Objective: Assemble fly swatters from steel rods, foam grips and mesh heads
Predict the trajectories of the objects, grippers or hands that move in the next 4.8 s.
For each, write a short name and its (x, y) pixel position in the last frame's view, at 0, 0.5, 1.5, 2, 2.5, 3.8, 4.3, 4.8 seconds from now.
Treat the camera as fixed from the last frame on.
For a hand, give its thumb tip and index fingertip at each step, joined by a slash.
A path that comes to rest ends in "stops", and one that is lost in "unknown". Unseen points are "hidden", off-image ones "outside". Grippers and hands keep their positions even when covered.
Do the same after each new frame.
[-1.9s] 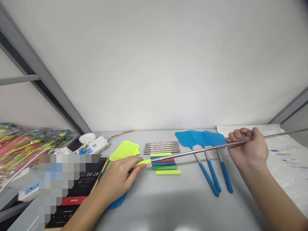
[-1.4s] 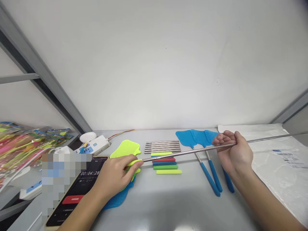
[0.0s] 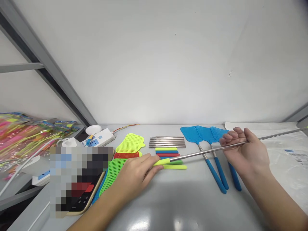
yellow fly swatter with steel rod: (231, 146) (231, 147) (213, 145) (199, 157) (178, 143) (182, 149) (194, 143) (220, 131)
left hand: (159, 167)/(160, 162) (159, 169)/(161, 166) (146, 160)/(147, 157) (156, 164)/(153, 161) (140, 155)/(138, 154) (153, 163)/(156, 158) (184, 171)/(189, 190) (214, 211)/(214, 215)
right hand: (243, 131)/(240, 132) (220, 135)/(207, 138) (248, 128)/(235, 123) (205, 142)/(191, 146) (229, 129)/(218, 128) (212, 140)/(203, 147) (184, 158)/(177, 167) (215, 142)/(212, 142)

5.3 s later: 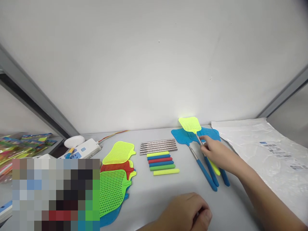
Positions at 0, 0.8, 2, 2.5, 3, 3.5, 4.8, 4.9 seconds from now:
yellow fly swatter with steel rod: (199, 140) (196, 147) stops
blue fly swatter with steel rod: (217, 142) (217, 142) (219, 151) (216, 153) (212, 151) (213, 153) (205, 160) (205, 160)
left hand: (209, 217)/(210, 219) (212, 223)/(213, 222) (209, 213)/(211, 222) (207, 214)/(210, 220) (211, 222)/(212, 222) (209, 227)/(209, 227) (126, 160)/(124, 154) (127, 159)/(124, 154)
right hand: (202, 146)/(198, 141) (202, 153)/(197, 146) (219, 154)/(217, 149) (218, 160)/(210, 152) (212, 152)/(215, 156) (210, 153)/(218, 165) (176, 165)/(181, 167) (172, 164)/(176, 166)

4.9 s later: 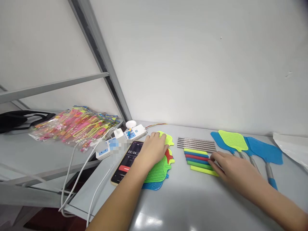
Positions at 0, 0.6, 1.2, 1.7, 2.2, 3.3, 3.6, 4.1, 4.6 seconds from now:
yellow mesh swatter head: (165, 138) (164, 137) (167, 126) (212, 171) (208, 185) (214, 205) stops
telescopic steel rod: hidden (196, 137) (221, 157) (258, 188) (242, 167) (291, 174) (276, 167) (278, 166) (268, 161)
yellow foam grip: (204, 171) (204, 171) (203, 170) (217, 163) (233, 155) (216, 176) (215, 173) stops
left hand: (167, 144)/(165, 140) (171, 144)/(168, 139) (166, 130)/(169, 126) (221, 185)/(224, 182) (220, 217)/(228, 204) (214, 178)/(211, 181) (209, 177)/(209, 181) (210, 178)/(209, 182) (213, 178)/(208, 184)
right hand: (211, 162)/(215, 166) (191, 137)/(192, 138) (206, 152)/(207, 156) (216, 177)/(212, 179) (238, 169)/(250, 173) (305, 160)/(296, 187) (293, 148)/(299, 173) (300, 147)/(306, 171) (288, 144)/(296, 165)

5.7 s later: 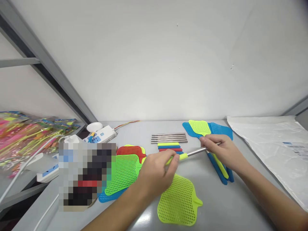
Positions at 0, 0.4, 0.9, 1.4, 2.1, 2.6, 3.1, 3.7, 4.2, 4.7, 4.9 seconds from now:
yellow mesh swatter head: (178, 200) (178, 200) (178, 200) (178, 200) (188, 206) (222, 122) (214, 129) (206, 132) (200, 133) (201, 133) (223, 119)
telescopic steel rod: (200, 150) (186, 157) (187, 162) (189, 154) (176, 144) (186, 156) (187, 157) (188, 160) (186, 163) (185, 159) (193, 160)
yellow foam grip: (176, 159) (161, 157) (165, 161) (166, 160) (166, 158) hidden hidden hidden (171, 200) (162, 205) (157, 211)
left hand: (177, 157)/(177, 163) (150, 136)/(162, 143) (157, 143)/(167, 150) (179, 157)/(170, 163) (175, 152)/(175, 152) (183, 160)/(185, 169) (184, 163)/(186, 172) (185, 161)/(191, 177) (189, 164)/(195, 170) (189, 160)/(187, 174) (191, 167)/(188, 181)
right hand: (200, 139)/(204, 152) (190, 162)/(187, 167) (184, 165)/(181, 172) (188, 154)/(186, 149) (191, 210)/(195, 198) (224, 122)/(223, 133) (215, 131)/(208, 136) (205, 133)/(198, 130) (198, 139)/(198, 145) (199, 138)/(202, 141) (218, 121)/(227, 130)

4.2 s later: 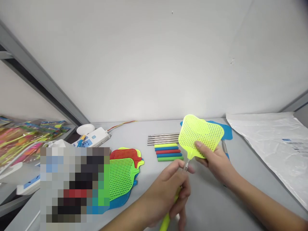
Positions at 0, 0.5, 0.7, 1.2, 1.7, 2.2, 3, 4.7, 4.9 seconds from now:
yellow mesh swatter head: (200, 137) (201, 136) (224, 120) (254, 105) (284, 96) outside outside hidden hidden
telescopic steel rod: (185, 169) (184, 165) (193, 166) (201, 155) (208, 151) (223, 143) (247, 140) (246, 139) (248, 137)
yellow foam grip: (169, 213) (159, 222) (153, 229) (149, 222) (140, 222) (135, 219) (130, 212) hidden (166, 167)
left hand: (188, 170)/(195, 176) (188, 166)/(186, 183) (191, 174)/(187, 190) (188, 171)/(182, 189) (185, 174)/(178, 190) (184, 176)/(173, 193) (180, 178)/(164, 195) (171, 173)/(166, 187) (173, 170)/(166, 183)
right hand: (197, 141)/(197, 148) (199, 141)/(201, 143) (219, 122)/(228, 131) (204, 137)/(217, 156) (183, 159)/(189, 178) (210, 138)/(220, 159) (214, 136)/(216, 159) (229, 127)/(237, 149) (250, 120)/(246, 144)

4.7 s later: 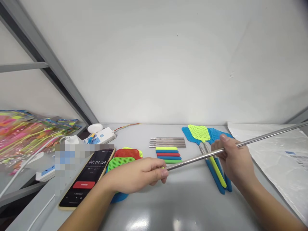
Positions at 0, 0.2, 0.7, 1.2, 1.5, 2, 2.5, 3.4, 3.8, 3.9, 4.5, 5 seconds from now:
yellow mesh swatter head: hidden hidden hidden hidden hidden hidden outside (271, 145) (240, 133) (250, 133) (223, 146) (221, 139)
telescopic steel rod: (238, 145) (240, 143) (245, 140) (239, 149) (243, 153) (238, 146) (238, 168) (200, 161) (184, 148) (186, 148) (181, 158) (186, 159)
yellow foam grip: hidden (165, 166) (180, 177) (170, 168) (170, 170) (158, 164) (176, 179) (171, 170) (158, 157) (156, 158) (165, 161) (171, 166)
left hand: (169, 171)/(163, 184) (170, 168)/(164, 181) (185, 178)/(176, 193) (172, 169)/(162, 183) (173, 172)/(163, 186) (160, 166)/(150, 179) (178, 178)/(166, 194) (174, 169)/(161, 183) (160, 160)/(152, 171) (159, 160)/(152, 171) (168, 163)/(162, 172) (178, 168)/(175, 182)
right hand: (225, 133)/(232, 154) (244, 128)/(241, 150) (205, 146)/(207, 167) (219, 139)/(218, 159) (206, 147)/(207, 168) (235, 133)/(229, 153) (199, 156)/(198, 179) (209, 144)/(205, 164) (216, 138)/(206, 155) (219, 139)/(208, 148) (218, 143)/(214, 151) (207, 142)/(207, 154)

